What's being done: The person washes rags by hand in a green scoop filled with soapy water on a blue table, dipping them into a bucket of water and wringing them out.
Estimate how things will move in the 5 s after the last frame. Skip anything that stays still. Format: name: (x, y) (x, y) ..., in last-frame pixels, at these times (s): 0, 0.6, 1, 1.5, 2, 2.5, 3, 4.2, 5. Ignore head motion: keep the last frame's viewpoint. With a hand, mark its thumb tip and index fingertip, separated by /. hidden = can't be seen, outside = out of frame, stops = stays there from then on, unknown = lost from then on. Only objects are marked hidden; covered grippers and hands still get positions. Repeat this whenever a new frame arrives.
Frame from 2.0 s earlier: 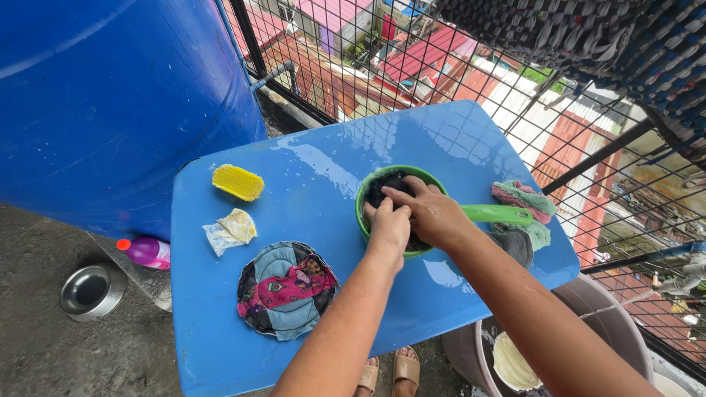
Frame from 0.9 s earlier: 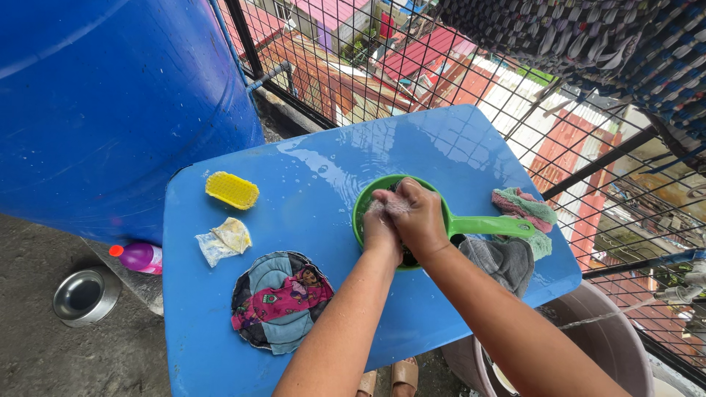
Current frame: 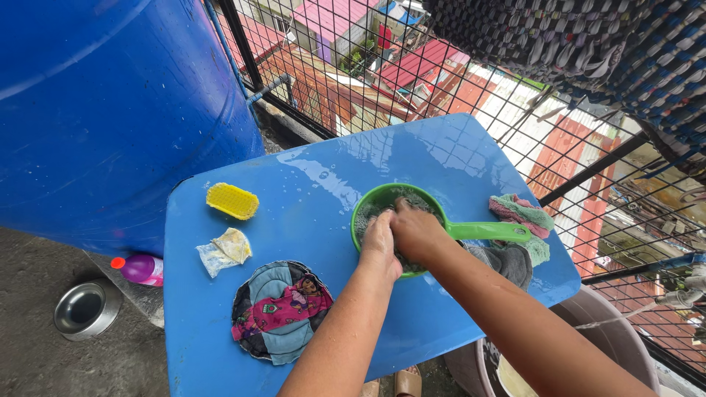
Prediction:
black rag: (397, 229) (395, 218) (398, 224) (392, 229) (391, 219) (394, 229) (399, 231) (405, 206) (391, 203)
left hand: (387, 210)/(391, 211) (368, 197)/(394, 202) (376, 203)/(381, 205) (370, 210)/(390, 212) (374, 197)/(396, 198) (380, 205)/(377, 212) (371, 205)/(395, 206) (438, 189)/(438, 171) (389, 155)/(394, 192)
right hand: (396, 228)/(390, 217) (373, 223)/(393, 209) (397, 205)/(406, 196) (397, 229)/(386, 210) (363, 226)/(391, 225) (390, 232)/(384, 214) (403, 221)/(388, 205) (384, 235)/(385, 223) (371, 229)/(386, 202)

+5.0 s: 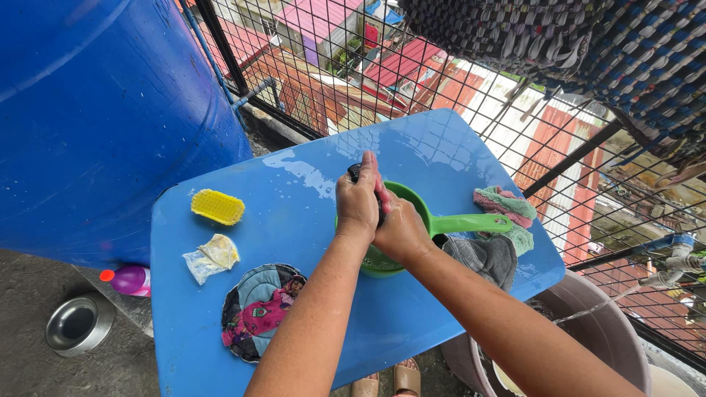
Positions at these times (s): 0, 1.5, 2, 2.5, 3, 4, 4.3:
black rag: (373, 198) (504, 244) stops
round pink, blue and black patchwork rag: (263, 312) (263, 312) (275, 318) (280, 312) (379, 223) (375, 227) (370, 221)
left hand: (367, 151)/(374, 188) (482, 300)/(474, 268) (298, 288)/(279, 268) (296, 298)/(286, 275) (371, 202)/(358, 181) (355, 192)/(393, 195) (369, 199)/(390, 191)
right hand: (354, 225)/(368, 197) (473, 276)/(478, 276) (318, 302)/(298, 275) (301, 305)/(302, 243) (393, 212)/(384, 190) (378, 221)/(364, 186) (352, 224)/(372, 211)

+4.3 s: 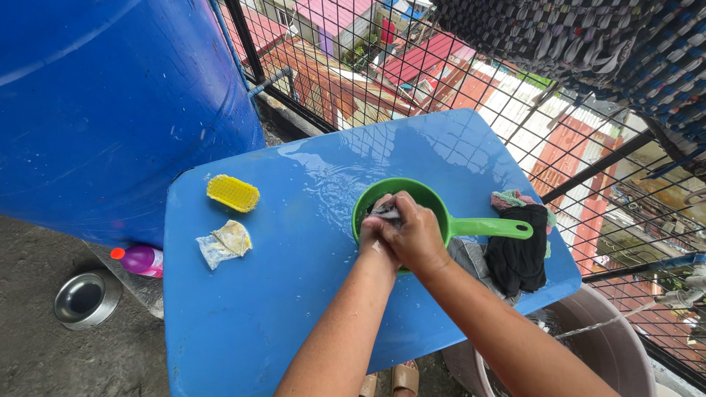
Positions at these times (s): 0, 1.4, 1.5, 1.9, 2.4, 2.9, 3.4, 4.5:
round pink, blue and black patchwork rag: (388, 218) (382, 212) (386, 209) (389, 220) (391, 224) (391, 221) (395, 227) (421, 202)
left hand: (383, 196)/(405, 189) (371, 192)/(400, 182) (373, 193)/(398, 187) (371, 208)/(386, 204) (369, 203)/(401, 209) (381, 210)/(395, 206) (381, 205)/(394, 210) (447, 191)/(462, 164)
right hand: (367, 220)/(389, 209) (356, 237)/(382, 229) (360, 223)/(389, 221) (383, 206)/(393, 192) (389, 218)/(389, 202) (379, 209)/(396, 217) (386, 226)/(394, 215) (424, 211)/(397, 198)

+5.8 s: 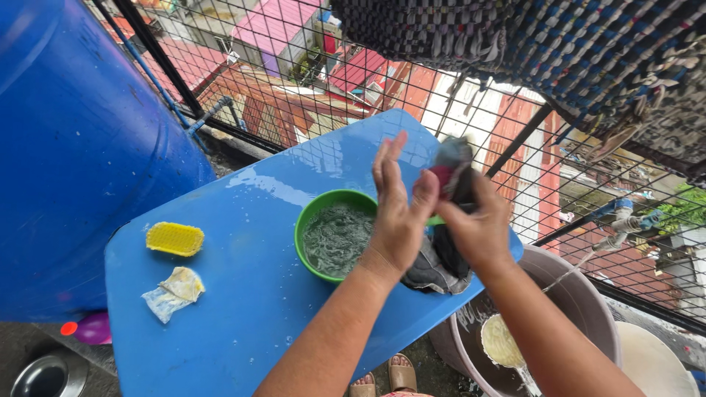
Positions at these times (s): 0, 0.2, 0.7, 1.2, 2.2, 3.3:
round pink, blue and black patchwork rag: (455, 179) (518, 193) (453, 235) (452, 235) (445, 232) (445, 232)
left hand: (427, 174)/(402, 142) (486, 262)/(484, 253) (452, 269)/(456, 230) (463, 256)/(450, 226) (458, 260)/(454, 229) (456, 260)/(462, 221)
right hand: (436, 203)/(449, 180) (513, 203)/(519, 196) (467, 239)/(469, 224) (472, 258)/(463, 225) (471, 253)/(467, 216) (463, 231)/(471, 215)

